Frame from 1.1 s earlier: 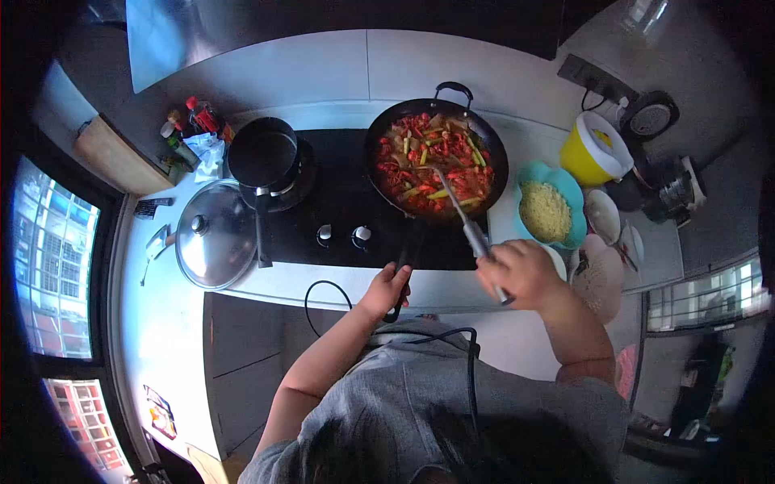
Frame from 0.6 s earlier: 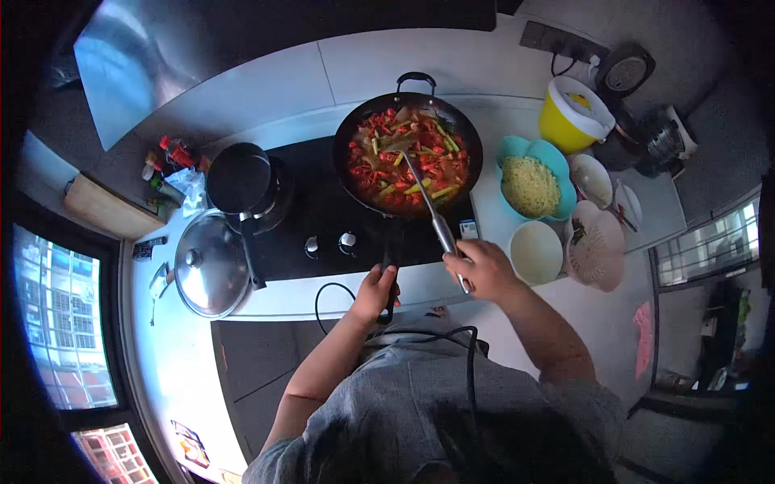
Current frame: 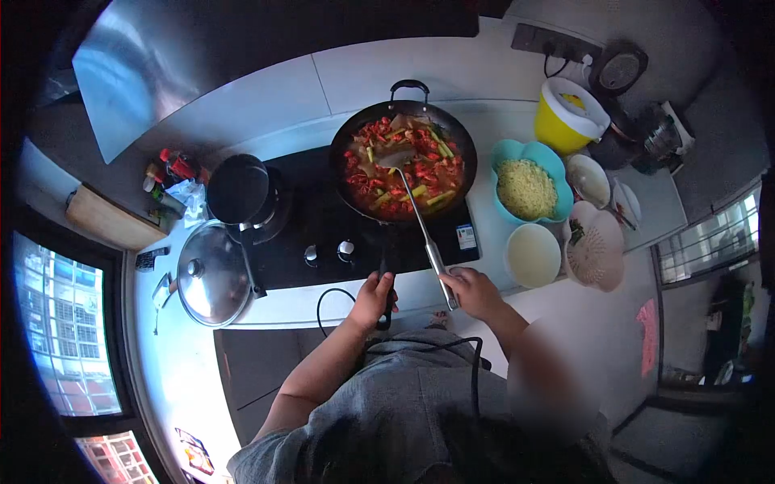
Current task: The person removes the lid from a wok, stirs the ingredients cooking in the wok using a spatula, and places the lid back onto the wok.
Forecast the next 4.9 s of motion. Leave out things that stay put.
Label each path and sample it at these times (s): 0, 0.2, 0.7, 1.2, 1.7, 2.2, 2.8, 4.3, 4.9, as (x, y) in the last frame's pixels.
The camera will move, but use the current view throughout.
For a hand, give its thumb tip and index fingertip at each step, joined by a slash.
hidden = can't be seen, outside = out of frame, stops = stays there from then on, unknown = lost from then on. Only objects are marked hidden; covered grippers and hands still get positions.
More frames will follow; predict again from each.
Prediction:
long metal spatula: (419, 218) (421, 224) (421, 224) (421, 224) (421, 224) (421, 224) (421, 224) (433, 181) (425, 180)
left hand: (389, 272)/(393, 281) (389, 273)/(393, 282) (388, 272)/(391, 282) (389, 273)/(391, 283) (389, 272)/(393, 280) (379, 300)/(383, 301) (387, 286)/(380, 273) (395, 282)/(390, 283) (296, 286)/(289, 278)
right hand: (449, 291)/(444, 276) (468, 306)/(470, 274) (581, 454)/(546, 456) (549, 435)/(508, 438) (509, 386)/(466, 367) (442, 365)/(417, 350) (458, 285)/(453, 268) (480, 201)/(480, 201) (458, 238)/(460, 230)

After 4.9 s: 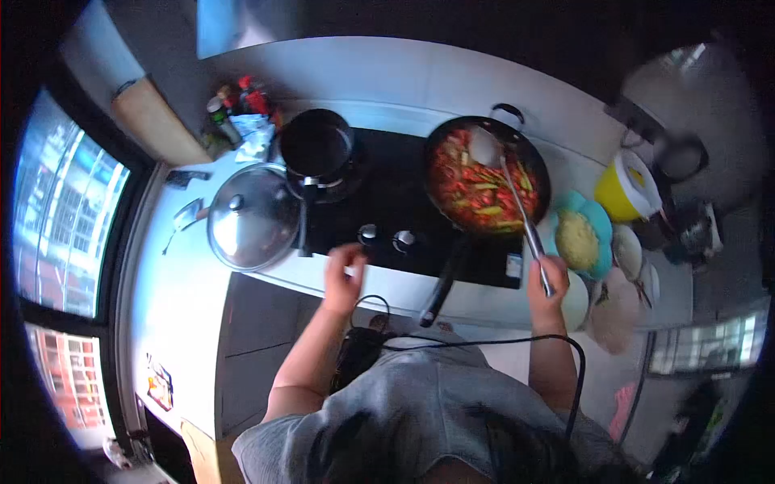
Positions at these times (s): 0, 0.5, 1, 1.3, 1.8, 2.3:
long metal spatula: (518, 203) (494, 230) (508, 223) (492, 197) (507, 224) (503, 252)
steel wok lid with black knob: (253, 217) (257, 215) (238, 222) (224, 232) (286, 186) (498, 184)
left hand: (360, 258)/(356, 248) (249, 208)/(232, 198) (225, 205)/(210, 207) (206, 216)/(193, 220) (253, 169)/(240, 167) (500, 154)/(490, 137)
right hand: (532, 264)/(539, 258) (486, 297)/(490, 291) (505, 284)/(504, 273) (501, 252)/(498, 243) (517, 288)/(518, 279) (510, 297)/(511, 282)

